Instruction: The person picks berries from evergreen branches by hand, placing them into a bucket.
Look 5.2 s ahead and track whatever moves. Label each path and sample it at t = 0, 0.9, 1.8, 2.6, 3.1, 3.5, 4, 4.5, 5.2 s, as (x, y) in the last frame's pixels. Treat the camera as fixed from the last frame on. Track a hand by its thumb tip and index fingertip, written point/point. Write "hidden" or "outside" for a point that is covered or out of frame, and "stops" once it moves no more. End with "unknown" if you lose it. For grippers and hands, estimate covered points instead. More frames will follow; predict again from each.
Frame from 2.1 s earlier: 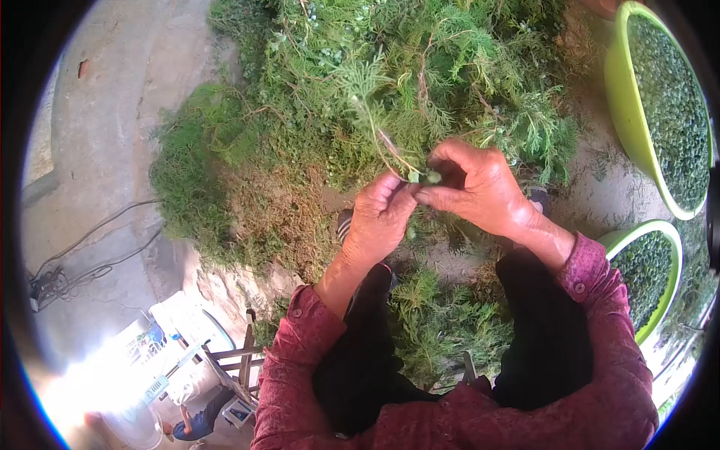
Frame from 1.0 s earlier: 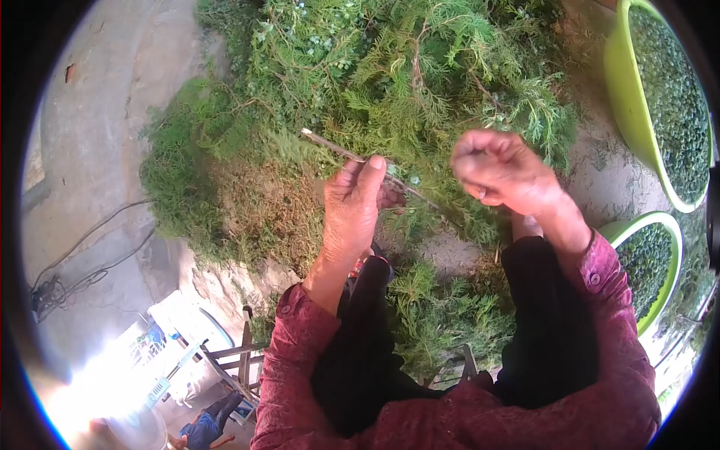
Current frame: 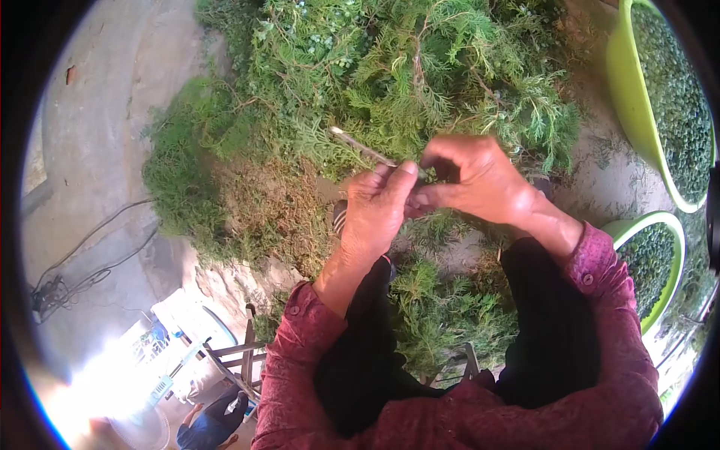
evergreen branch with berries: (412, 178) (406, 152) (393, 136) (434, 172) (417, 192) (398, 167) (385, 163) (401, 149) (415, 142)
left hand: (407, 163)/(419, 171) (361, 136)/(377, 146) (331, 144)/(356, 129) (464, 181)/(467, 167) (402, 151)/(404, 156) (338, 137)/(341, 143) (320, 135)/(325, 140) (318, 149)/(334, 140) (326, 144)/(337, 137)
right hand: (423, 187)/(436, 171) (397, 186)/(421, 217) (429, 195)/(443, 198) (469, 166)/(472, 184) (512, 149)/(506, 162) (521, 144)/(509, 145) (480, 167)/(485, 180) (448, 152)/(450, 133) (472, 143)/(466, 146)

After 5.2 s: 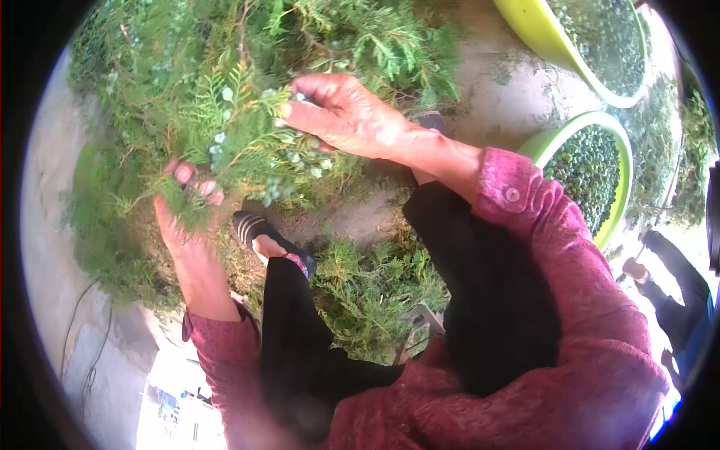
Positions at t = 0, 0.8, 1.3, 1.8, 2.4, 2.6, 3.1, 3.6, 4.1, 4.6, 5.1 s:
evergreen branch with berries: (236, 141) (197, 443) outside (190, 440) outside outside (149, 422) outside outside outside outside
left hand: (167, 180)/(174, 169) (111, 431)/(106, 406) outside (139, 433)/(126, 416) (141, 442)/(137, 443) outside/(142, 448) (132, 420)/(126, 413) (131, 447)/(131, 446) outside/(138, 448) (141, 433)/(135, 423) outside/(134, 442)
right hand: (282, 117)/(285, 122) outside/(373, 423) unknown

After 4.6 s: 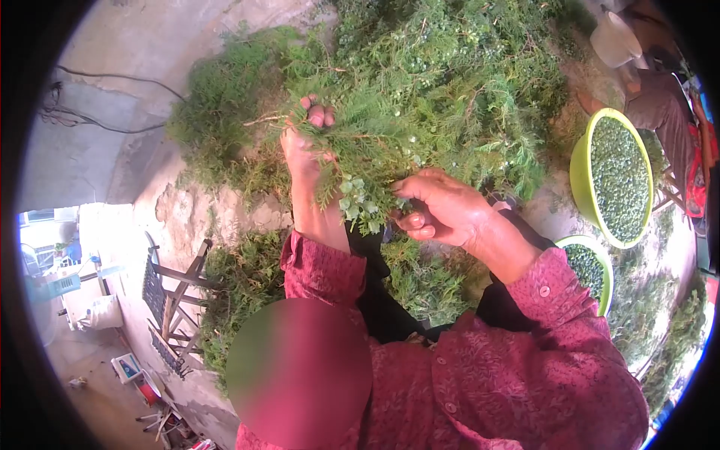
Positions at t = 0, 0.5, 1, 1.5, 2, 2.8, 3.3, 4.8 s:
evergreen branch with berries: (358, 152) (366, 151) (358, 152) (362, 153) (378, 154) (357, 152) (361, 145) (439, 136)
left hand: (302, 107)/(307, 102) (326, 113)/(331, 90) (316, 118)/(323, 89) (307, 105)/(316, 97) (313, 99)/(332, 85) (305, 91)/(317, 90) (306, 139)/(311, 91) (447, 145)/(437, 130)
right hand: (398, 189)/(399, 195) (394, 208)/(383, 208) (377, 209)/(371, 211) (398, 208)/(391, 213) (413, 214)/(401, 210) (396, 168)/(387, 180) (393, 183)/(394, 202) (483, 127)/(471, 121)

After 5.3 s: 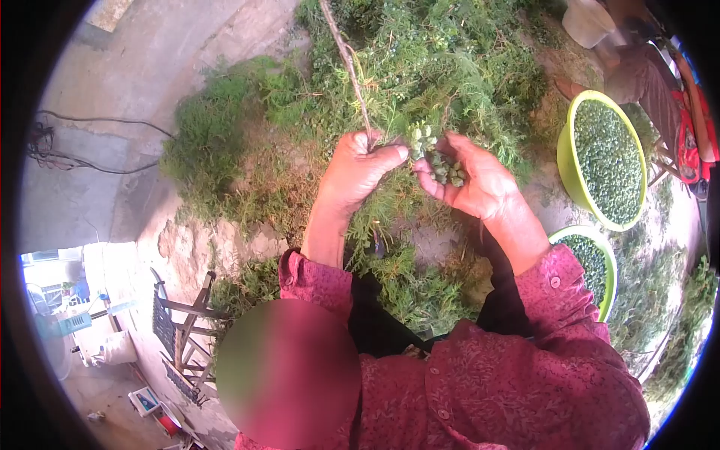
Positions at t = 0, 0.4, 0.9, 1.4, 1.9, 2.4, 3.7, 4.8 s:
evergreen branch with berries: (391, 157) (395, 157) (396, 167) (393, 170) (375, 168) (376, 145) (301, 204) (308, 212)
left hand: (404, 152)/(404, 142) (409, 161)/(409, 153) (415, 166)/(411, 155) (414, 175)/(414, 163) (398, 163)/(394, 159) (396, 153)/(400, 152) (244, 154)/(256, 150) (241, 158)/(248, 159)
right hand: (449, 134)/(436, 138) (426, 149)/(427, 142) (429, 148)/(429, 144) (421, 155)/(419, 155) (448, 142)/(449, 151) (432, 166)/(436, 174) (351, 219)/(368, 212) (401, 207)/(398, 178)

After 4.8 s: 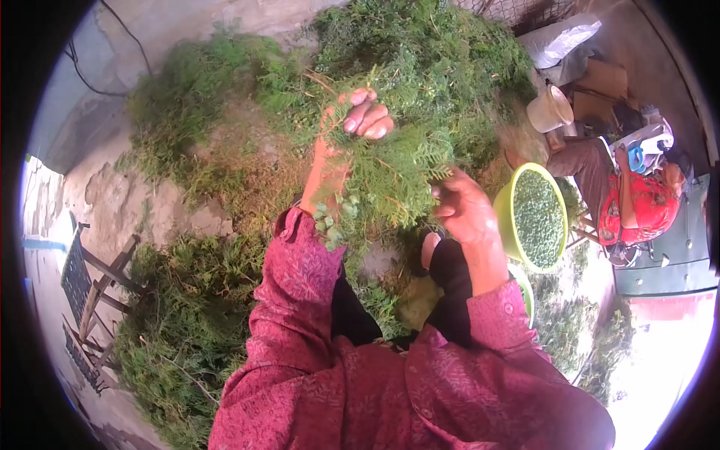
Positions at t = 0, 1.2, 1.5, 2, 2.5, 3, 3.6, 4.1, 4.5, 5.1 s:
evergreen branch with berries: (377, 163) (372, 166) (369, 170) (373, 175) (374, 176) (370, 176) (366, 172) (362, 157) (383, 159) (368, 154)
left hand: (348, 94)/(358, 98) (369, 99)/(359, 113) (374, 101)/(376, 108) (382, 107)/(377, 118) (387, 109)/(373, 125) (389, 108)/(389, 113) (371, 101)/(374, 106) (339, 94)/(344, 96) (362, 98)/(368, 100) (353, 97)/(359, 100)
right hand: (448, 180)/(442, 164) (471, 173)/(474, 168) (406, 192)/(410, 172) (408, 189)/(407, 166) (443, 180)/(442, 178) (404, 183)/(399, 159) (395, 177)/(395, 166) (547, 280)/(549, 276) (456, 200)/(448, 198) (415, 168)/(407, 173)

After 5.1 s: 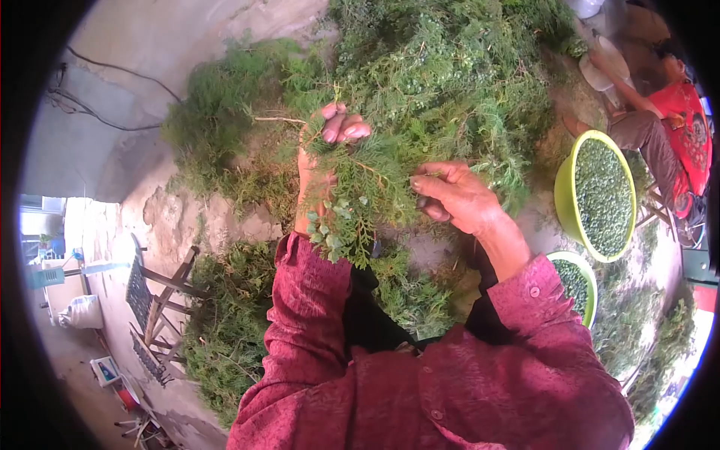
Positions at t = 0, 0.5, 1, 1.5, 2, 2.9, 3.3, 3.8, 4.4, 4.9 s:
evergreen branch with berries: (354, 171) (361, 163) (369, 157) (357, 160) (372, 158) (381, 155) (378, 154) (375, 152) (377, 154) (371, 154)
left hand: (324, 109)/(332, 110) (319, 114)/(334, 110) (334, 111)/(346, 106) (322, 110)/(329, 101) (334, 102)/(343, 102) (349, 98)/(357, 101) (348, 98)/(358, 98) (347, 93)/(355, 97) stops
right hand: (416, 177)/(411, 183) (435, 180)/(428, 182) (424, 177)/(420, 186) (426, 179)/(407, 192) (422, 180)/(418, 180) (410, 183)/(412, 188) (411, 183)/(413, 190) (410, 195)/(395, 182) (418, 161)/(395, 177) (402, 176)/(398, 191)

